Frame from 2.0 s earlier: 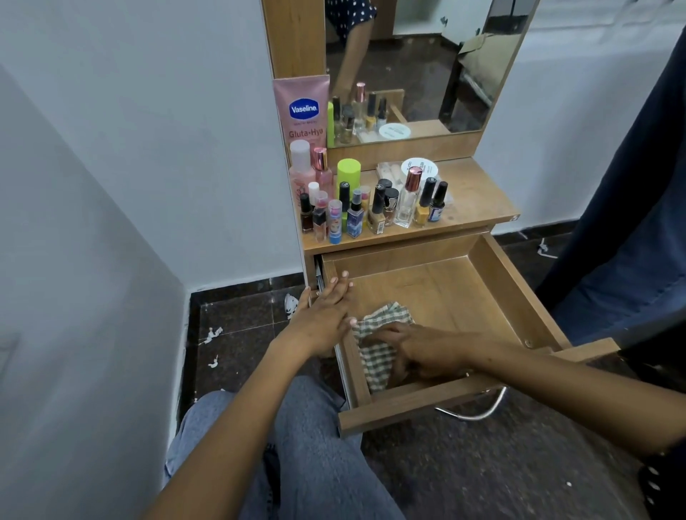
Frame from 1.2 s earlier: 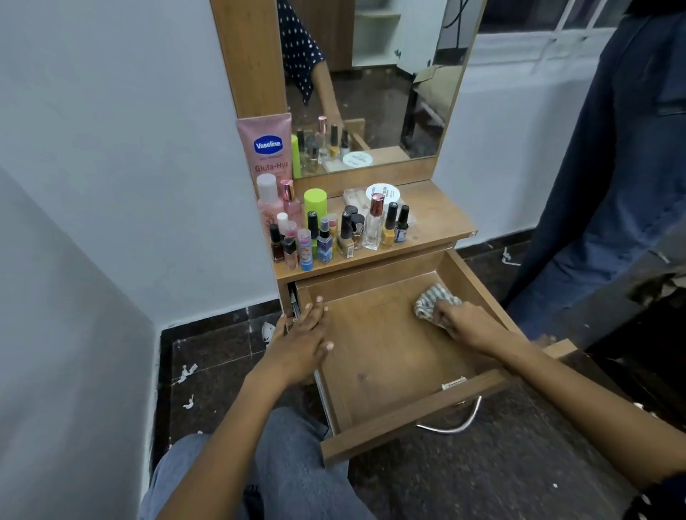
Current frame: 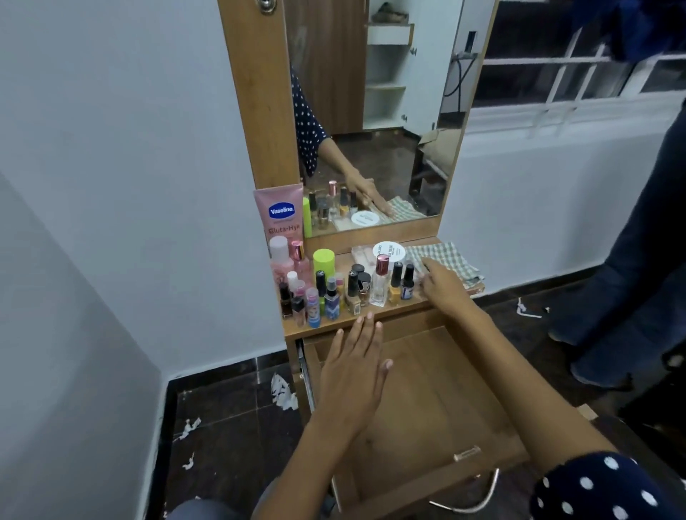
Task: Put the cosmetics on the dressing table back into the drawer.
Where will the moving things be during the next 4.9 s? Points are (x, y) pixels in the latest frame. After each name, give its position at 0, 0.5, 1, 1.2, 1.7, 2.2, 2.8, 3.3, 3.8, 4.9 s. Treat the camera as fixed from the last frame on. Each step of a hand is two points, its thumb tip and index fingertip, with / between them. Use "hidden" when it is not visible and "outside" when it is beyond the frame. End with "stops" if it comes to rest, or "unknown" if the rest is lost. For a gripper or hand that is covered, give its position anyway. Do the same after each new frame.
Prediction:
dark red nail polish with black cap: (286, 301) (286, 301) (286, 301) (286, 301) (286, 299) (267, 311) (339, 357) (331, 367) stops
beige nail polish with black cap: (354, 295) (354, 295) (354, 295) (354, 295) (354, 295) (354, 295) (354, 295) (354, 295) (351, 293) (358, 357)
left hand: (388, 354)/(375, 334) (292, 314)/(284, 298) (280, 313)/(279, 295) (274, 314)/(274, 296) (275, 305)/(278, 281) (266, 307)/(262, 300) (324, 361)/(322, 339) (293, 358)/(293, 339) (321, 380)/(326, 366) (331, 395)/(322, 353)
right hand: (430, 276)/(423, 273) (362, 362)/(353, 352) (364, 364)/(355, 356) (362, 367)/(355, 357) (365, 370)/(358, 359) (355, 367)/(351, 355) (334, 367)/(336, 358) (327, 378)/(326, 366) (338, 317)/(341, 304) (352, 346)/(355, 335)

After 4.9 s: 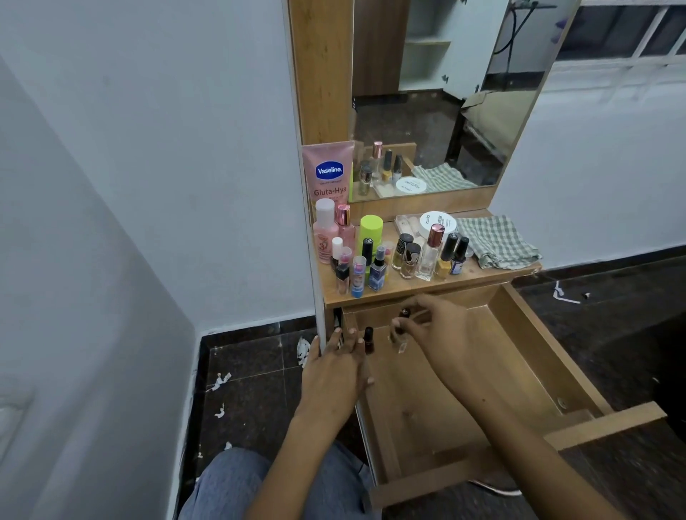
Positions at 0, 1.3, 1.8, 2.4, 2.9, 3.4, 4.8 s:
beige nail polish with black cap: (401, 331) (383, 336) stops
small glass bottle with round black cap: (411, 261) (411, 268) (412, 320) (395, 334) stops
small glass bottle with round black cap: (402, 251) (402, 251) (402, 251) (402, 251) (406, 250) (403, 262) (413, 328)
right hand: (397, 320)/(400, 309) (413, 278)/(412, 257) (409, 331)/(406, 319) (397, 346)/(391, 332) (404, 278)/(395, 254) (404, 274)/(403, 263) (436, 288)/(438, 281)

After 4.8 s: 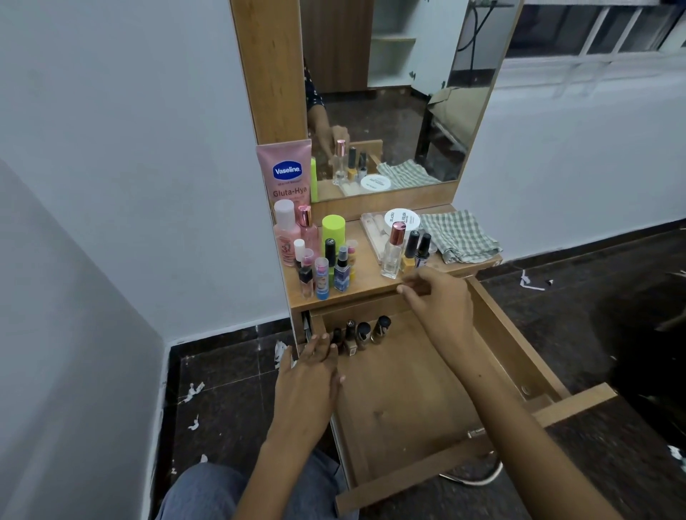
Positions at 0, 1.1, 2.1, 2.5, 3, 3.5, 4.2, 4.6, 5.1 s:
yellow nail polish with black cap: (408, 255) (359, 362) (341, 361) stops
small blue spray bottle: (342, 270) (342, 270) (342, 270) (359, 271) (366, 265) stops
lime green nail polish with black cap: (330, 257) (330, 257) (330, 257) (330, 257) (330, 257) (335, 265) (375, 330) (361, 362) (360, 362)
left hand: (342, 362)/(339, 331) (340, 369)/(337, 333) (334, 324)/(331, 305) (352, 341)/(342, 311) (354, 354)/(341, 314) (354, 344)/(342, 305) (334, 358)/(331, 329) (313, 356)/(313, 331) (288, 313)/(288, 293)
right hand: (401, 286)/(403, 279) (361, 359)/(365, 347) (344, 266)/(348, 240) (356, 261)/(362, 254) (363, 256)/(375, 239) (342, 259)/(334, 243) (381, 326)/(372, 318) (368, 355)/(356, 351) (359, 344)/(352, 328)

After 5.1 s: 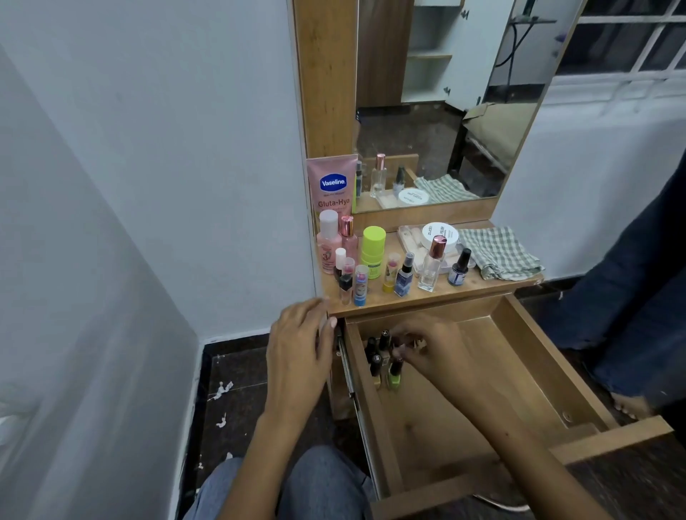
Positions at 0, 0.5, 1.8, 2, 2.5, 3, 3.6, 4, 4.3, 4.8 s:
dark nail polish with white cap: (340, 262) hidden (428, 360) (432, 361) (406, 366) stops
dark nail polish with blue label: (460, 268) (460, 268) (460, 268) (460, 268) (460, 268) (460, 268) (473, 271) (435, 353) (421, 369) (418, 368)
left hand: (329, 319)/(329, 300) (328, 281)/(339, 246) (393, 365)/(387, 337) (364, 363)/(361, 340) (366, 375)/(364, 353) (390, 382)/(385, 358) (376, 408)/(377, 408) (372, 385)/(378, 355) (377, 396)/(379, 374) (372, 391)/(378, 362)
right hand: (394, 354)/(388, 338) (347, 296)/(362, 281) (421, 377)/(421, 364) (423, 374)/(430, 370) (406, 379)/(407, 373) (441, 360)/(439, 346) (456, 275)/(472, 264) (423, 364)/(430, 355) (417, 379)/(416, 365) (417, 378)/(414, 362)

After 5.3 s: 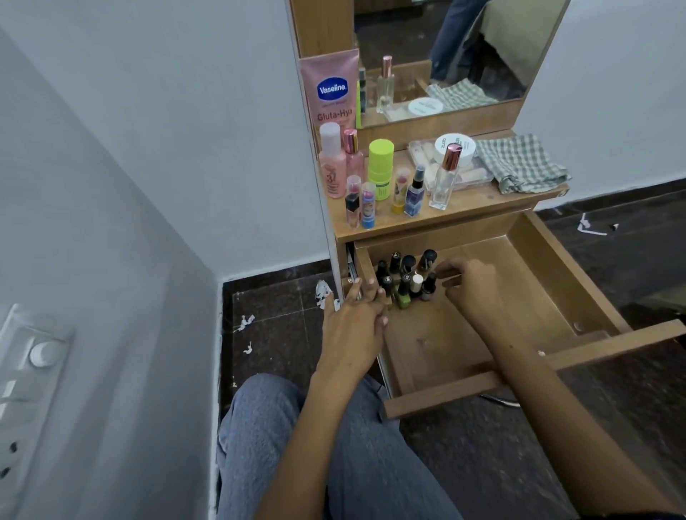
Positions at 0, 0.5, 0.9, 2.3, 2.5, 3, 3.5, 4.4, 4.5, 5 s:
peach lip gloss with black cap: (353, 210) (352, 207) (346, 213) (399, 314) stops
pink lip balm tube: (354, 187) (354, 187) (354, 187) (354, 187) (355, 191) (383, 257) (422, 301) (409, 312) stops
blue lip balm tube with lilac cap: (368, 205) (368, 205) (368, 205) (368, 205) (368, 205) (368, 205) (368, 205) (368, 205) (368, 205) (402, 223)
left hand: (382, 309)/(385, 282) (359, 215)/(334, 194) (357, 215)/(344, 210) (360, 211)/(346, 166) (357, 199)/(352, 172) (387, 261)/(384, 249) (357, 273)/(353, 247) (365, 233)/(345, 209) (376, 211)/(344, 185) (418, 229)/(408, 220)
right hand: (457, 291)/(433, 274) (424, 254)/(422, 237) (424, 254)/(425, 238) (417, 290)/(411, 280) (416, 282)/(412, 270) (386, 271)/(386, 252) (418, 302)/(421, 302) (424, 316)/(412, 300) (434, 307)/(418, 289) (415, 264)/(410, 235)

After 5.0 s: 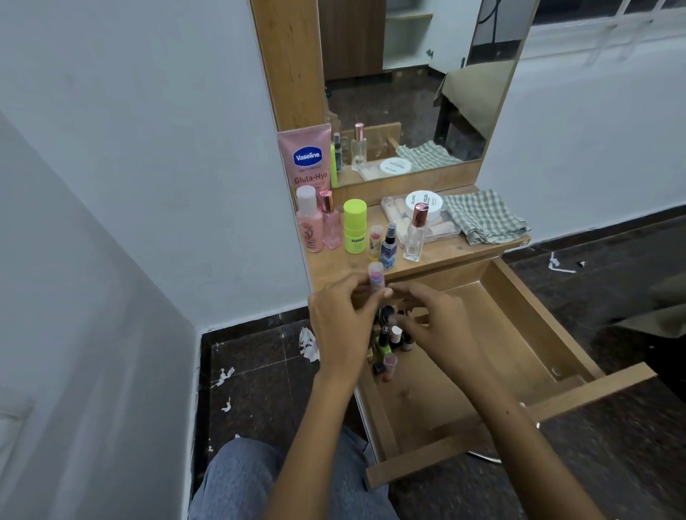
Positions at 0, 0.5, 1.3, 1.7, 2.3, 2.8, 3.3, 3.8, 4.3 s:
small blue spray bottle: (388, 248) (388, 248) (388, 248) (388, 248) (389, 246) (413, 292) (416, 359) stops
blue lip balm tube with lilac cap: (376, 280) (417, 347) (402, 364) stops
left hand: (392, 285)/(382, 276) (393, 352)/(388, 329) (382, 370)/(380, 363) (386, 358)/(382, 351) (392, 361)/(372, 328) (385, 383)/(366, 326) (385, 383)/(368, 333) stops
right hand: (392, 318)/(385, 290) (411, 351)/(417, 357) (413, 369)/(401, 351) (425, 355)/(415, 332) (380, 252)/(395, 232) (412, 293)/(418, 281) (423, 364)/(420, 353) (428, 325)/(417, 309) (372, 247)/(381, 244)

